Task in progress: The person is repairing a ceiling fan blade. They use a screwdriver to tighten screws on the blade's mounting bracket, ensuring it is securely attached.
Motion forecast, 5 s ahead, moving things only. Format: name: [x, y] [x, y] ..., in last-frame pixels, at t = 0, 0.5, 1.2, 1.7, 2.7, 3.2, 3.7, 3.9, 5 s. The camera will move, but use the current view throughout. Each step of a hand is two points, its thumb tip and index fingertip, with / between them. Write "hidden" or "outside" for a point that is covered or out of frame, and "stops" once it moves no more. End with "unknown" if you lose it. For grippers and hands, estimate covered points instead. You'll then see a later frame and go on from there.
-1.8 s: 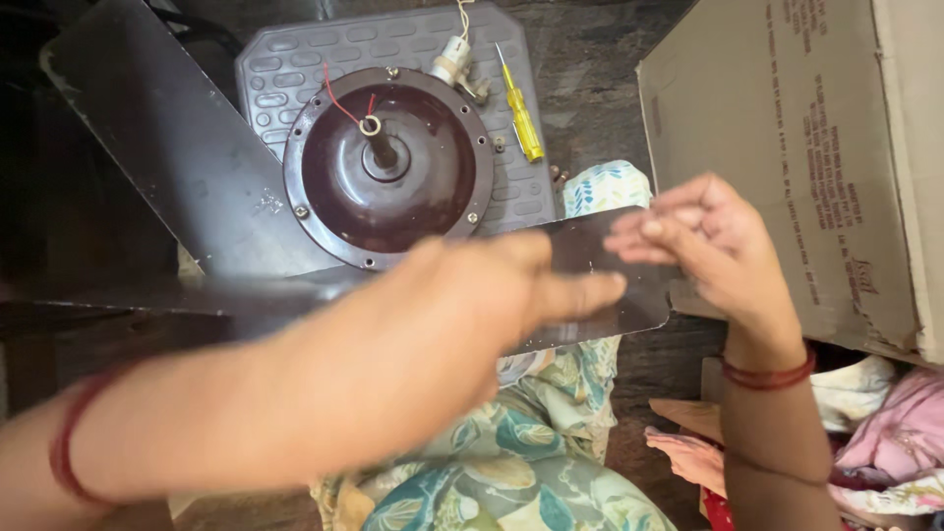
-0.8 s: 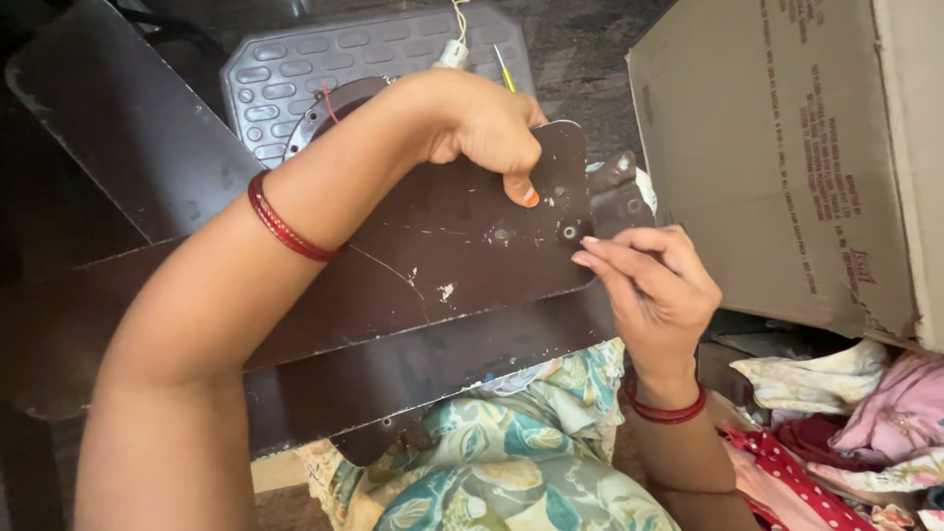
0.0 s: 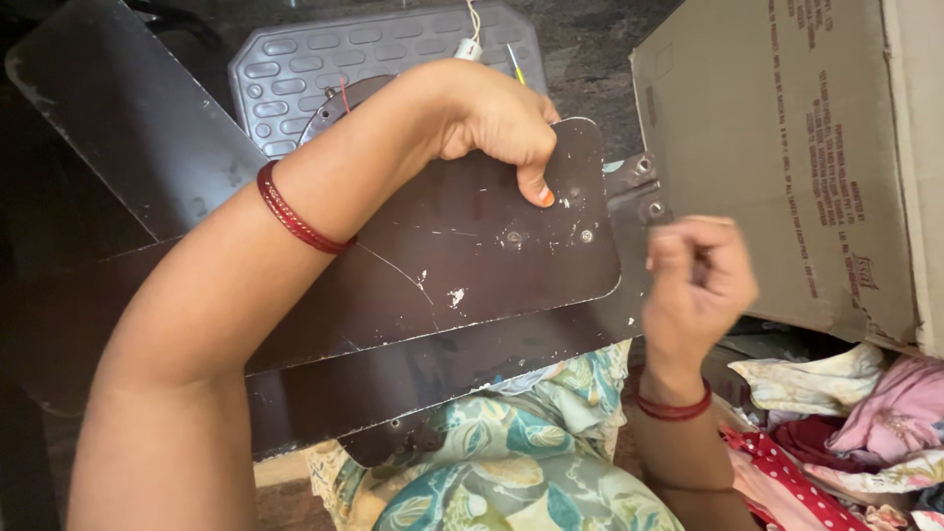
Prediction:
dark brown fan blade with mounting bracket: [351, 286] [348, 270] [347, 277] [342, 279] [344, 283] [355, 277] [260, 279] [272, 303] [258, 217]
short metal screw: hidden hidden [586, 229] [579, 235] [578, 235] [562, 208] [550, 186] [515, 179] [532, 183]
left hand: [545, 200]/[553, 180] [538, 201]/[549, 190] [537, 195]/[538, 184] [524, 207]/[528, 199] [522, 209]/[556, 197] [538, 222]/[524, 197] [538, 467]/[531, 418] [505, 466]/[513, 413] [436, 419]/[477, 382]
right hand: [652, 229]/[665, 232] [612, 254]/[610, 235] [569, 249]/[593, 229] [569, 248]/[580, 233] [568, 248]/[579, 231] [703, 226]/[700, 238] [547, 195]/[544, 176] [514, 186]/[508, 171] [507, 135]/[501, 118]

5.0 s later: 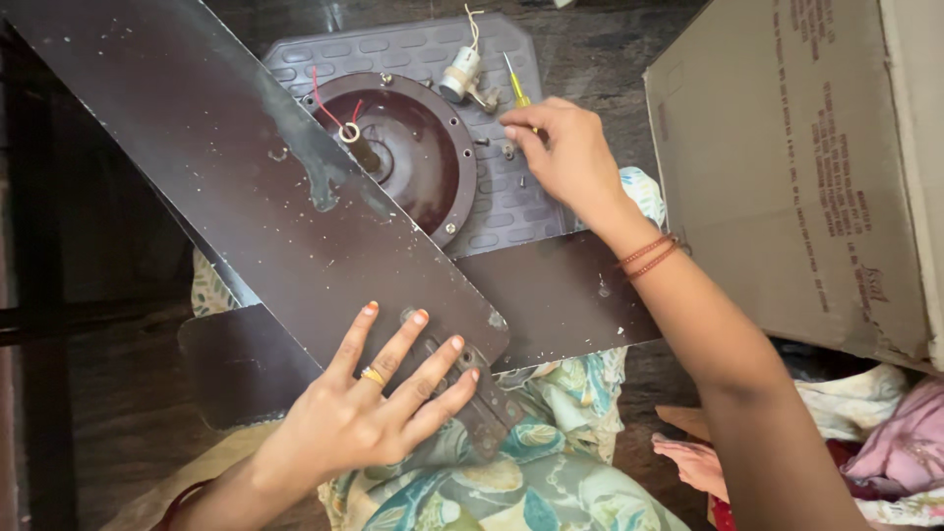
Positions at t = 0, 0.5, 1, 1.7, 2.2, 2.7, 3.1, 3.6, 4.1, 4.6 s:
dark brown fan blade with mounting bracket: [265, 199] [257, 209] [278, 203] [337, 242] [339, 253] [347, 252] [403, 232] [325, 199] [308, 235] [315, 222]
longer metal screw: [482, 142] [483, 129] [623, 289] [569, 263] [559, 249] [566, 255] [558, 271] [548, 296] [534, 326] [539, 296]
left hand: [429, 404]/[470, 369] [446, 386]/[479, 347] [461, 354]/[514, 286] [528, 213]/[549, 194] [523, 220]/[538, 215] [523, 224]/[538, 200] [539, 218]/[537, 195] [540, 375]/[567, 297] [403, 381]/[351, 347] [503, 358]/[491, 308]
right hand: [512, 134]/[506, 117] [486, 134]/[485, 122] [631, 295]/[638, 275] [574, 271]/[589, 260] [563, 258]/[576, 248] [564, 267]/[600, 280] [578, 281]/[610, 263] [592, 354]/[598, 320] [544, 330]/[553, 331] [556, 305]/[554, 298]

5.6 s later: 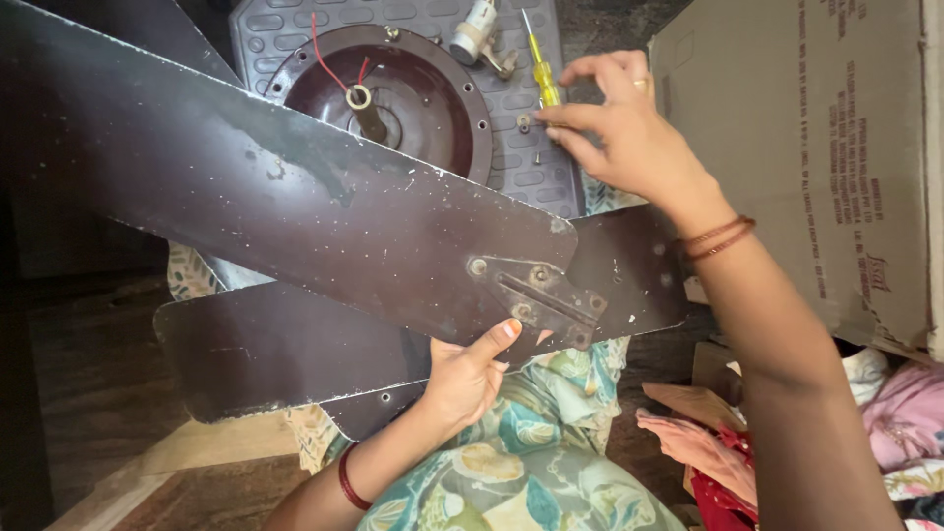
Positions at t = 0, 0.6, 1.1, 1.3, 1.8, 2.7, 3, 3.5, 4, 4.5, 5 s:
small metal washer: [524, 121] [510, 119] [531, 269] [530, 270] [537, 270] [532, 268] hidden hidden hidden hidden hidden
small metal nut: [524, 130] [524, 130] [524, 130] [524, 130] [524, 130] [562, 204] [544, 268] stops
right hand: [559, 139]/[545, 119] [514, 122]/[520, 98] [554, 268]/[545, 256] [548, 269]/[542, 255] [574, 208]/[568, 191] [566, 203]/[566, 192] [559, 275]/[547, 259] [553, 279]/[541, 259] [552, 277]/[548, 260] [542, 280]/[555, 263] [552, 281]/[544, 262]

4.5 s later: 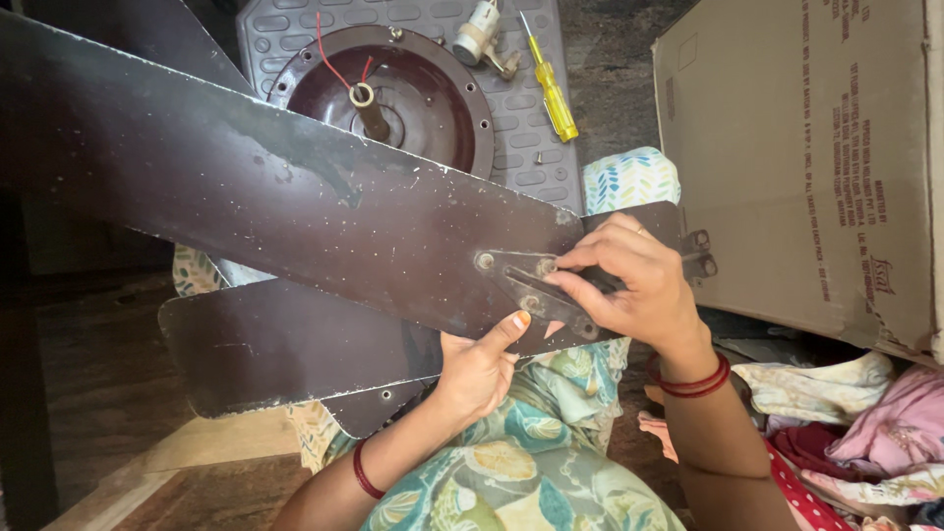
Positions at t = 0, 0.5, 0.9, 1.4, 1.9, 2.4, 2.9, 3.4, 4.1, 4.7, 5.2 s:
right hand: [553, 279]/[566, 262] [563, 279]/[556, 260] [549, 278]/[563, 258] [566, 276]/[560, 259] [555, 283]/[568, 260] [570, 278]/[559, 263] [558, 293]/[567, 253] [566, 293]/[563, 257] [647, 307]/[600, 274] [683, 304]/[598, 273] [674, 309]/[597, 284]

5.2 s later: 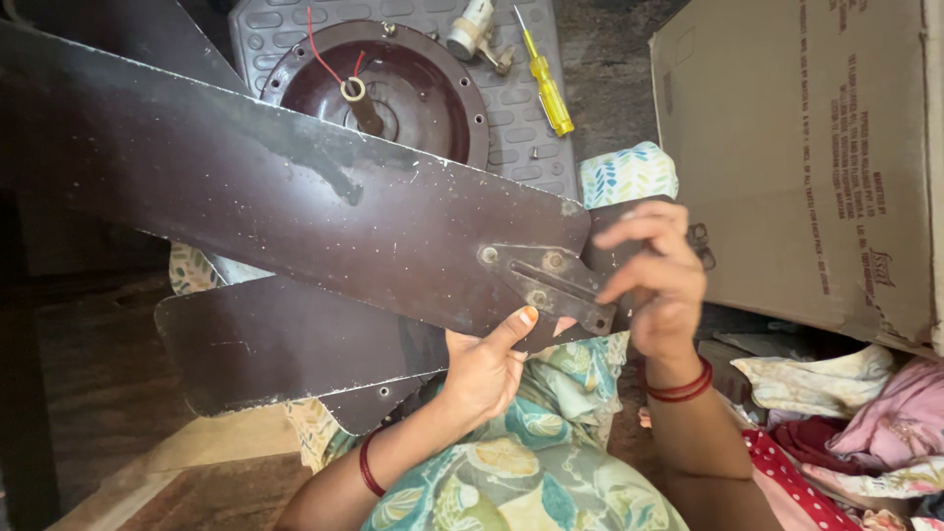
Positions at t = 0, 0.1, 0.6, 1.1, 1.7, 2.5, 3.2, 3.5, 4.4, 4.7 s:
dark brown fan blade with mounting bracket: [292, 192] [295, 191] [295, 195] [289, 202] [299, 204] [294, 219] [285, 217] [282, 233] [289, 300] [290, 313]
left hand: [529, 311]/[525, 278] [530, 311]/[524, 278] [530, 309]/[524, 275] [529, 314]/[508, 283] [534, 308]/[529, 277] [530, 306]/[516, 287] [534, 310]/[524, 293] [539, 332]/[532, 314] [483, 362]/[527, 313] [472, 353]/[519, 305]
right hand: [675, 303]/[598, 280] [618, 285]/[592, 261] [567, 270]/[566, 260] [547, 265]/[564, 261] [573, 275]/[560, 258] [544, 259]/[555, 256] [574, 338]/[571, 249] [567, 312]/[550, 293] [602, 276]/[594, 260] [618, 201]/[611, 198]

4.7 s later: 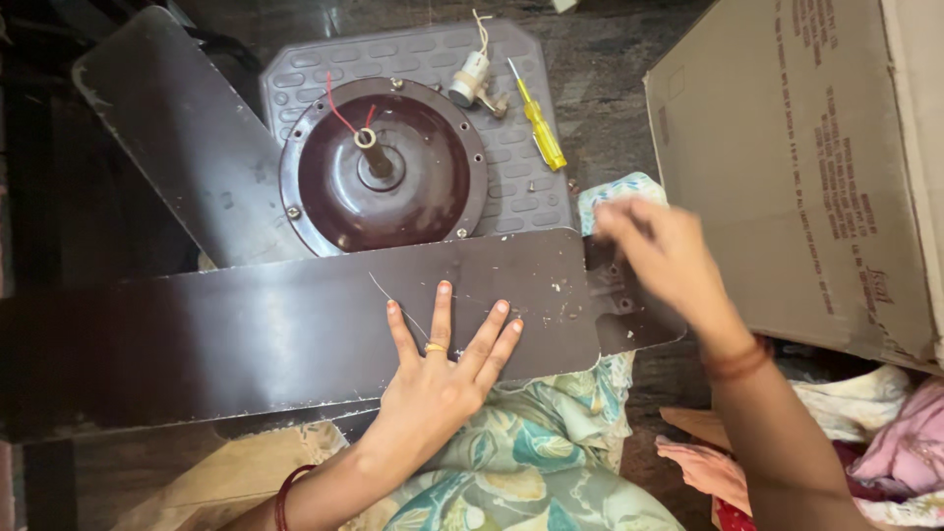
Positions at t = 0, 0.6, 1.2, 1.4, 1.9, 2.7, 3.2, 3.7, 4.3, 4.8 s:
dark brown fan blade with mounting bracket: [295, 333] [302, 346] [308, 344] [312, 344] [311, 346] [310, 349] [309, 346] [309, 348] [303, 348] hidden
yellow screwdriver: [538, 124] [560, 88] [642, 287] [623, 276] [606, 270] [581, 265] [580, 263] [602, 259] [583, 262] [573, 261]
left hand: [469, 372]/[513, 324] [466, 366]/[512, 321] [467, 354]/[516, 306] [467, 355]/[516, 305] stops
right hand: [609, 223]/[604, 221] [562, 103]/[573, 95] [670, 318]/[607, 276] [667, 302]/[599, 266] [641, 298]/[585, 264] [634, 281]/[599, 264] [631, 295]/[584, 268] [609, 272]/[598, 261] [617, 282]/[595, 249] [617, 289]/[575, 252]

